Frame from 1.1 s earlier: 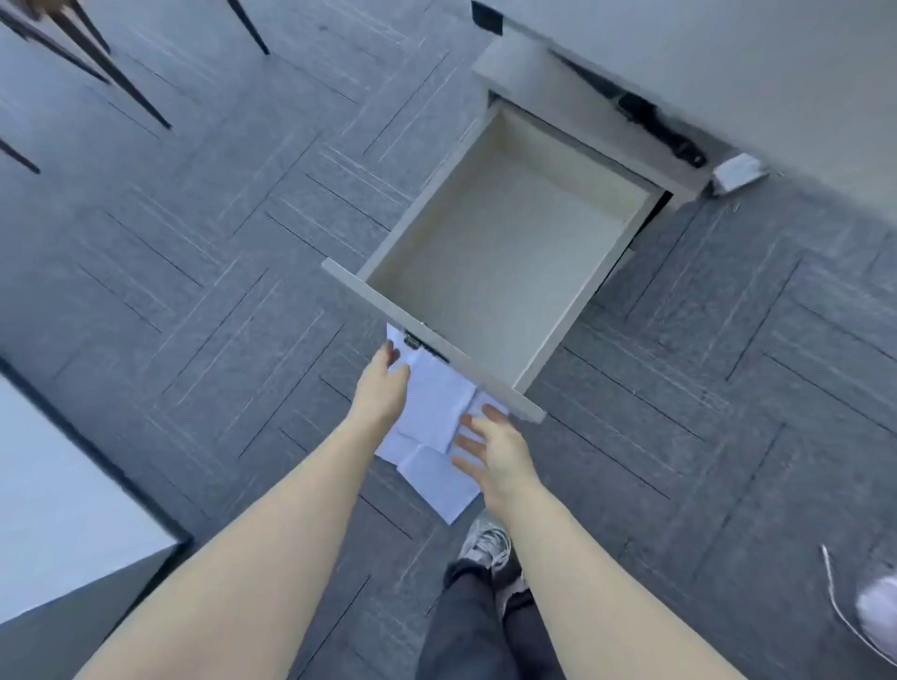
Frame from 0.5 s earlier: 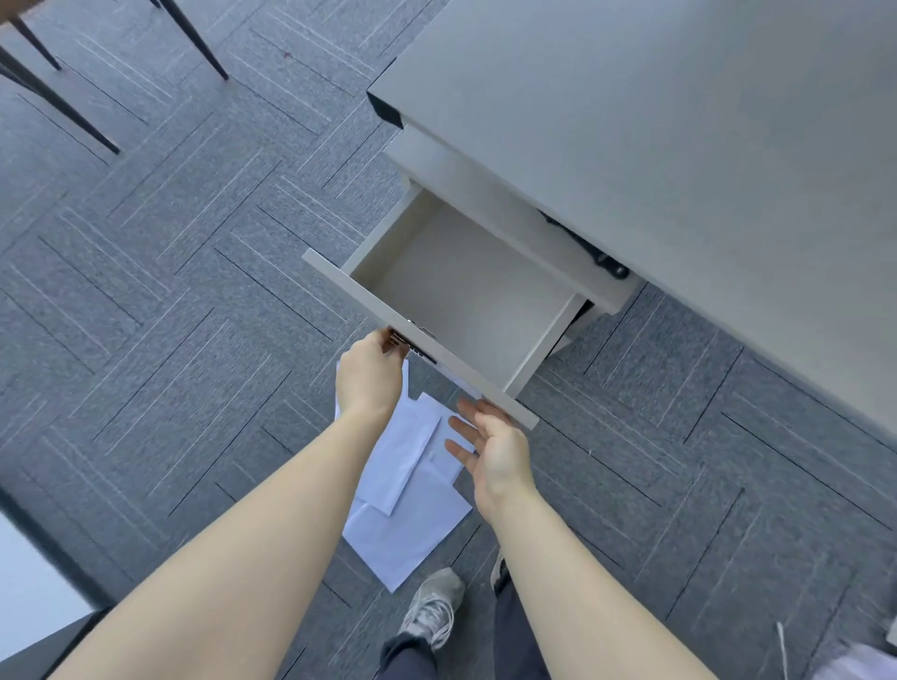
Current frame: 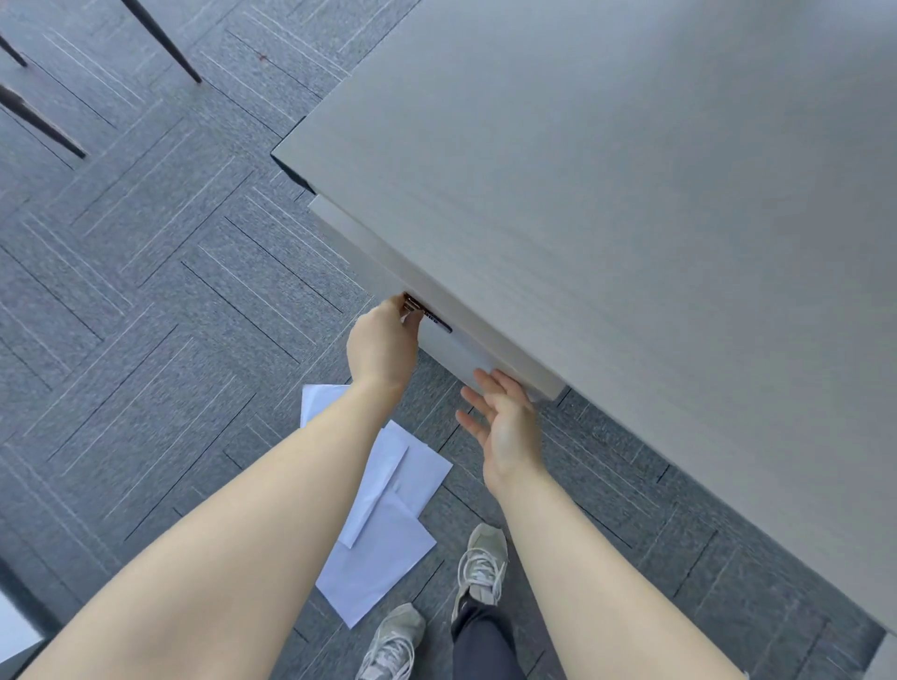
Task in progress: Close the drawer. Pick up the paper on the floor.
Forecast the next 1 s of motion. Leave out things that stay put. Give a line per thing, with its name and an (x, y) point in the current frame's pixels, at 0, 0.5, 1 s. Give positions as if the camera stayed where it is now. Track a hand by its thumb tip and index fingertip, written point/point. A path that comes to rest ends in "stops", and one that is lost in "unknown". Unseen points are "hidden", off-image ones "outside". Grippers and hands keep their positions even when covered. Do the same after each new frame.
left hand: (413, 310)/(410, 308) (402, 316)/(401, 313) (324, 399)/(329, 422)
right hand: (488, 393)/(487, 370) (487, 388)/(488, 369) (452, 437)/(466, 418)

